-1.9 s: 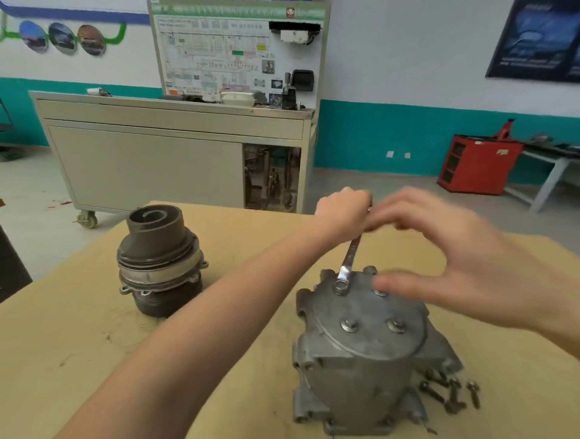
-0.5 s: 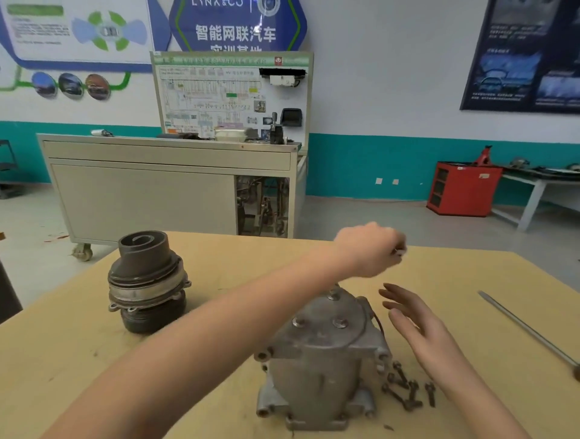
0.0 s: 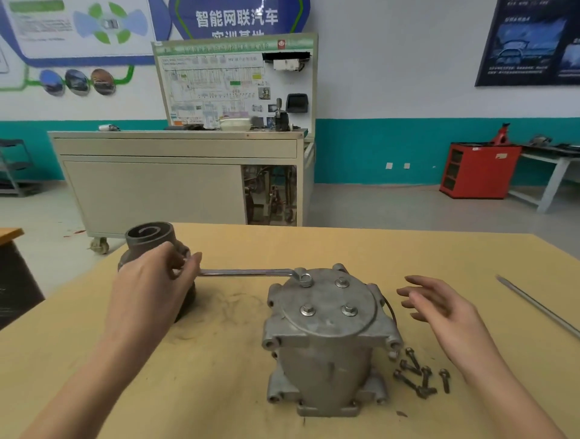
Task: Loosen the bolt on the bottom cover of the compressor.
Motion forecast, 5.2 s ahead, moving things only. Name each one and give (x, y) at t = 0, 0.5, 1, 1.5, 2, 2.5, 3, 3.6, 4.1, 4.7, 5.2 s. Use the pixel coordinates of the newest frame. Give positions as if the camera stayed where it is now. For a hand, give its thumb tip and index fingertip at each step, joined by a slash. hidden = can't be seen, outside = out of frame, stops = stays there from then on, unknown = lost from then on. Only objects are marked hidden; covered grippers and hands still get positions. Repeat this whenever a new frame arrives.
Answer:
silver box-end wrench: (227, 272) (264, 323) (344, 245) (238, 286) (341, 240) (233, 251) (230, 257) (225, 266) (350, 246) (245, 287) (299, 236)
steel cover bolt: (305, 281) (306, 279) (305, 283) (307, 284) (306, 279) (291, 267) (291, 267) (291, 267) (285, 266) (275, 265) (297, 274)
left hand: (195, 255)/(181, 274) (271, 339)/(249, 347) (389, 217)/(375, 217) (213, 255)/(211, 275) (388, 216)/(376, 223) (201, 223)/(200, 240) (449, 285)/(421, 277) (184, 231)/(188, 258) (405, 242)/(381, 246) (287, 284)/(265, 302) (313, 207)/(305, 211)
right hand: (409, 293)/(401, 279) (409, 294)/(400, 283) (379, 322)/(370, 312) (387, 314)/(375, 303) (373, 347)/(363, 310) (307, 372)/(325, 313) (378, 315)/(387, 290) (402, 302)/(421, 259) (417, 304)/(435, 264) (412, 313)/(427, 268) (405, 309)/(416, 270)

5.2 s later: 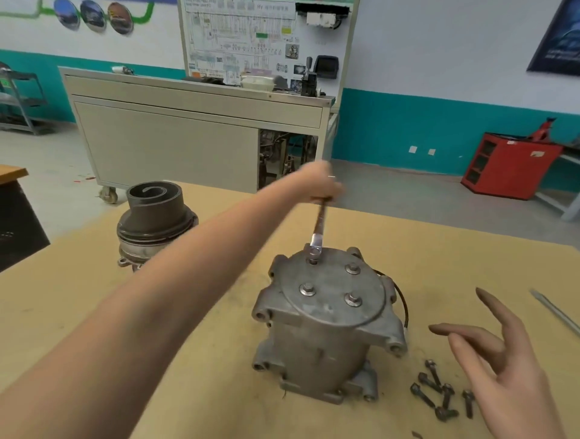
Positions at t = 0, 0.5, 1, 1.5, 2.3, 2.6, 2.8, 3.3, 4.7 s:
silver box-end wrench: (321, 217) (326, 287) (296, 216) (425, 320) (317, 275) (305, 227) (302, 215) hidden (225, 210)
steel cover bolt: (314, 259) (313, 257) (313, 256) (315, 258) (317, 258) (310, 254) (309, 253) (325, 264) (377, 196)
left hand: (342, 187)/(332, 190) (408, 378)/(368, 367) (297, 188)/(294, 197) (489, 356)/(427, 336) (353, 342)/(335, 342) (435, 223)/(427, 227) (307, 196)/(299, 202) (421, 339)/(395, 332) (144, 154)/(149, 198)
right hand: (445, 325)/(470, 285) (423, 343)/(434, 293) (421, 349)/(420, 319) (416, 359)/(429, 382) (420, 349)/(423, 365) (420, 354)/(421, 360) (421, 354)/(420, 359) (435, 352)/(436, 357) (386, 170)/(379, 166)

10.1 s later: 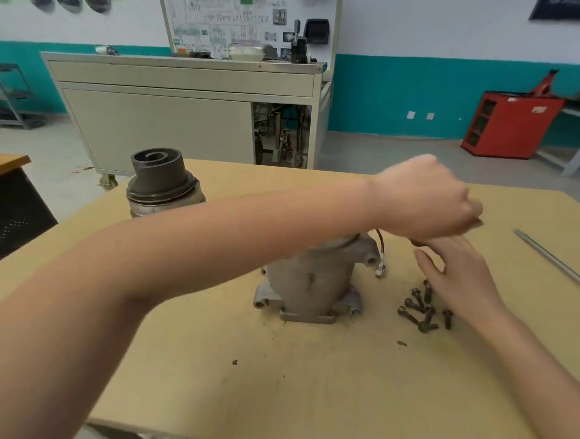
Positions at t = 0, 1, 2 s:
silver box-end wrench: hidden (345, 247) (303, 175)
steel cover bolt: hidden (295, 224) (309, 215)
right hand: (417, 256)/(414, 250) (422, 250)/(418, 235) (363, 244)/(368, 209)

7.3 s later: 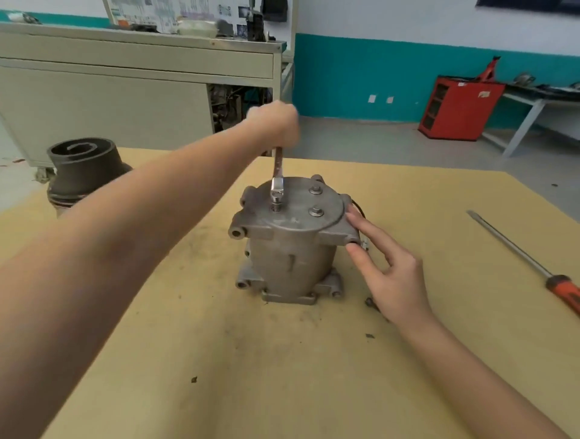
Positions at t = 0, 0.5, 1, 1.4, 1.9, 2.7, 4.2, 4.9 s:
silver box-end wrench: (278, 156) (290, 162) (301, 169) (192, 201) (396, 233) (203, 179) (252, 170) (252, 180)
steel cover bolt: (276, 203) (277, 205) (278, 208) (268, 198) (281, 198) (268, 198) (399, 277) (394, 263)
right hand: (346, 244)/(347, 213) (350, 244)/(350, 212) (345, 246)/(348, 215) (351, 253)/(351, 215) (349, 257)/(350, 254) (352, 229)/(353, 212) (398, 266)/(390, 263) (366, 223)/(377, 174)

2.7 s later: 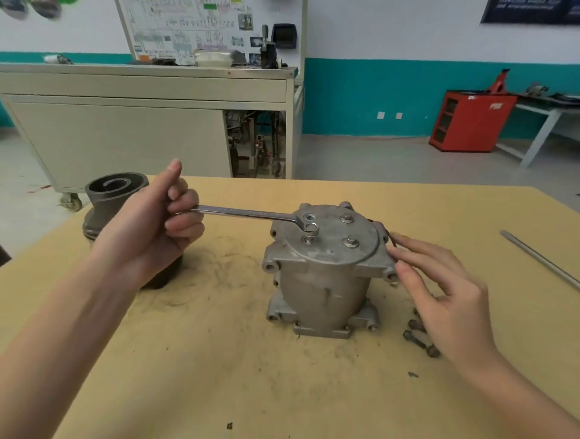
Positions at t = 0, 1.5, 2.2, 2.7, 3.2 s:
silver box-end wrench: (237, 213) (284, 200) (284, 211) (345, 244) (415, 202)
steel cover bolt: (310, 235) (438, 308) (449, 304) stops
left hand: (178, 160)/(169, 196) (244, 162)/(242, 191) (237, 177)/(236, 203) (375, 265)/(351, 290) (493, 194)/(462, 201)
right hand: (392, 260)/(391, 242) (434, 295)/(425, 290) (408, 255)/(413, 201) (340, 252)/(351, 202) (406, 288)/(427, 224)

